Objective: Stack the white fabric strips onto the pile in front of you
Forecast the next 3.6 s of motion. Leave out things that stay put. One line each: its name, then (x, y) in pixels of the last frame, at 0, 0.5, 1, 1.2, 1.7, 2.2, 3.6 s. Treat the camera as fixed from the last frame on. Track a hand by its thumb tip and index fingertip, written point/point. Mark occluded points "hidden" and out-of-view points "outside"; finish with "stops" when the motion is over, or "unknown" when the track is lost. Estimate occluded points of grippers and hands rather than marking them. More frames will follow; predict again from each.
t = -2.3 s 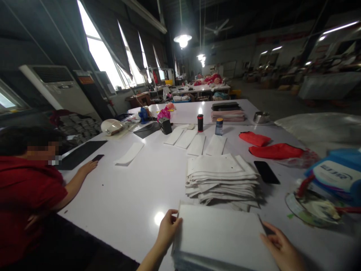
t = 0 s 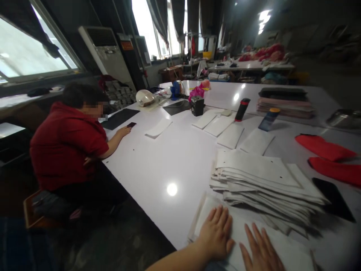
left hand: (236, 245)/(233, 217) (230, 238)/(229, 213) (231, 237)/(228, 217) (231, 236)/(229, 219) (227, 232)/(226, 213) (226, 233)/(226, 214) (232, 241)/(230, 213)

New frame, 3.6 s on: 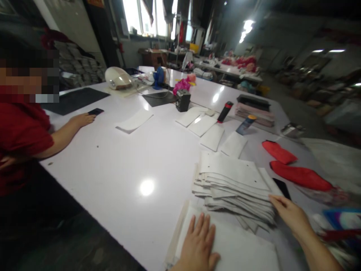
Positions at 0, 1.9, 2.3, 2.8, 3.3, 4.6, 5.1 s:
white fabric strip: (135, 121) (135, 121) (135, 121) (136, 117) (207, 181) (226, 250) (222, 248)
left hand: (221, 262)/(217, 227) (181, 212)/(179, 198) (127, 137)/(128, 135) (127, 123)/(126, 122) (152, 205)/(163, 203) (199, 228)/(195, 221) (200, 228)/(193, 219)

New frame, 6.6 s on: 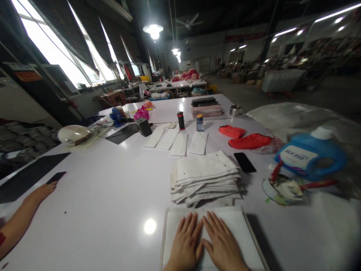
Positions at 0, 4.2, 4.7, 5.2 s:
white fabric strip: (179, 144) (207, 207) (213, 235) (211, 236)
left hand: (201, 242)/(202, 221) (157, 215)/(159, 217) (168, 234)/(168, 229) (169, 231)/(168, 228)
right hand: (207, 239)/(203, 218) (251, 206)/(248, 202) unknown

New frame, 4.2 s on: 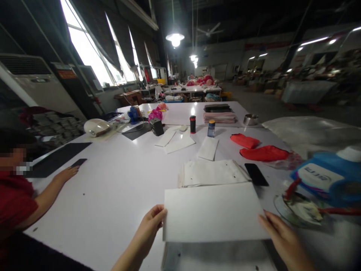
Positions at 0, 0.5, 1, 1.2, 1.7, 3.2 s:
white fabric strip: (213, 212) (217, 241) (215, 242) (214, 239) (215, 240) (209, 237)
left hand: (167, 209)/(168, 212) (174, 231)/(174, 226) (175, 228)/(174, 225) (175, 227)/(173, 224) (175, 229)/(174, 225) (192, 233)/(190, 211)

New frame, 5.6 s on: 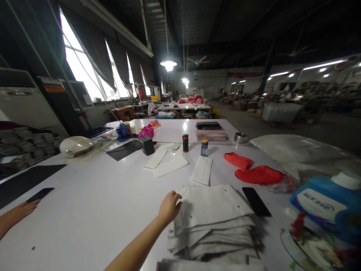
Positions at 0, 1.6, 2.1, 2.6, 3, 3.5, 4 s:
white fabric strip: (202, 170) (228, 248) outside outside outside outside outside
left hand: (180, 203)/(182, 199) (168, 223)/(162, 225) outside outside outside outside outside

